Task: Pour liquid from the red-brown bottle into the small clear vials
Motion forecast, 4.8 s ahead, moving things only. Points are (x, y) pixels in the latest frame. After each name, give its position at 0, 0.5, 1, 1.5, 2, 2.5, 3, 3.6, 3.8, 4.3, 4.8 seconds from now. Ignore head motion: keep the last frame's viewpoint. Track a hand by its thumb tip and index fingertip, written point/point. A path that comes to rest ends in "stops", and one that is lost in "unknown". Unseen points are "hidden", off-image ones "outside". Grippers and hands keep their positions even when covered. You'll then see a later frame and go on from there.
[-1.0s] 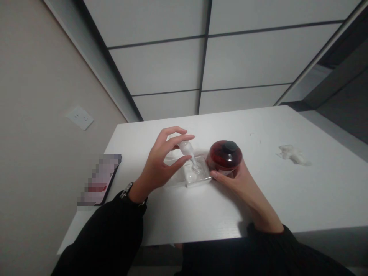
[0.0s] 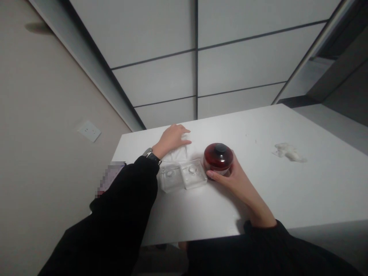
red-brown bottle: (218, 160) (218, 160) (220, 164) (219, 164) (218, 164) (218, 164) (221, 166) (224, 195) (217, 204) (201, 203) (202, 204)
small black cap: (220, 148) (220, 148) (220, 148) (221, 145) (222, 142) (212, 137) (210, 146) stops
white spray pump top: (185, 138) (187, 146) stops
clear square glass vial: (171, 179) (171, 179) (171, 179) (171, 179) (171, 179) (171, 179) (171, 179) (173, 179) (168, 182) (164, 202) (165, 210)
left hand: (191, 140)/(190, 134) (189, 188)/(194, 162) (216, 168)/(230, 152) (227, 153)/(206, 153) (232, 148)/(221, 146) (209, 143)/(213, 141) (206, 136)/(213, 119) (176, 189)/(167, 166) (171, 195)/(161, 172) (166, 224)/(160, 179) (168, 232)/(169, 172)
right hand: (205, 170)/(213, 149) (206, 171)/(215, 150) (208, 176)/(218, 146) (207, 176)/(216, 147) (207, 176)/(215, 147) (207, 176)/(215, 146) (210, 178)/(217, 149) (214, 214)/(217, 175) (207, 226)/(207, 181) (193, 229)/(193, 183) (192, 231)/(192, 182)

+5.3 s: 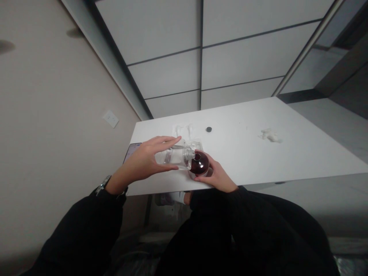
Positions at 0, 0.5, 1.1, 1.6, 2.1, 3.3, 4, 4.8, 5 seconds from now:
left hand: (179, 169)/(182, 139) (178, 167)/(185, 140) (180, 165)/(187, 141) (180, 166)/(187, 141) (181, 165)/(186, 140) (181, 162)/(184, 143) stops

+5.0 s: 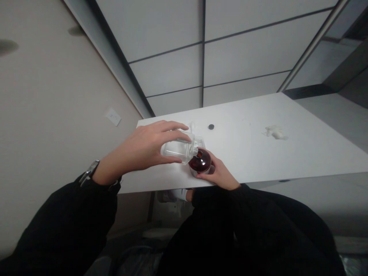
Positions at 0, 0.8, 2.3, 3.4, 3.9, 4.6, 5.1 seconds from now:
clear square glass vial: (177, 150) (180, 148) (192, 145) (201, 147) (204, 148) stops
left hand: (183, 157)/(188, 142) (186, 157)/(191, 144) (196, 157)/(199, 149) (208, 159)/(208, 153) (213, 161)/(210, 155) (213, 160)/(211, 154) (215, 158)/(213, 150)

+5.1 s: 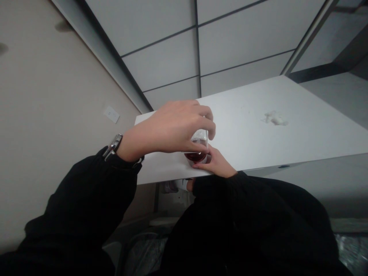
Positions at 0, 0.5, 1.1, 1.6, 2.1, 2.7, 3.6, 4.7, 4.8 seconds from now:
clear square glass vial: (200, 136) (200, 135) (177, 138) (167, 136) (167, 133) (181, 132) (211, 137) (169, 139) (169, 141)
left hand: (208, 147)/(207, 140) (209, 146)/(207, 139) (185, 152)/(187, 125) (175, 153)/(165, 117) (173, 150)/(163, 114) (182, 153)/(181, 111) (206, 151)/(209, 115) (170, 146)/(164, 134) (172, 147)/(167, 135)

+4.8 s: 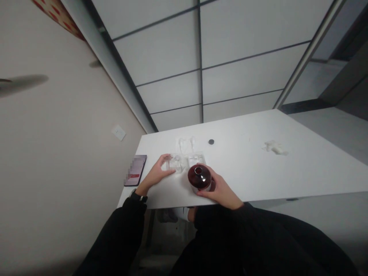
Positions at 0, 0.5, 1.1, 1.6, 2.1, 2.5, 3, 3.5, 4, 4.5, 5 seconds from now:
red-brown bottle: (200, 177) (202, 177) (224, 167) (209, 174) (202, 178) stops
clear square glass vial: (197, 159) (197, 159) (197, 155) (182, 178) (173, 174) (175, 174) (176, 170) (179, 170) stops
left hand: (176, 169)/(171, 156) (188, 170)/(185, 146) (200, 165)/(195, 148) (189, 193)/(176, 162) (179, 188)/(167, 162) (180, 187)/(160, 168) (180, 182)/(162, 159) (182, 184)/(167, 158) (184, 180)/(177, 152) (186, 180)/(183, 153) (185, 181)/(188, 153)
right hand: (195, 195)/(196, 165) (197, 192)/(198, 165) (215, 180)/(220, 155) (203, 188)/(204, 162) (197, 193)/(197, 165) (196, 194)/(196, 165) (197, 194)/(196, 165) (197, 195)/(196, 165) (196, 194)/(196, 165) (196, 195)/(197, 161) (196, 195)/(197, 161)

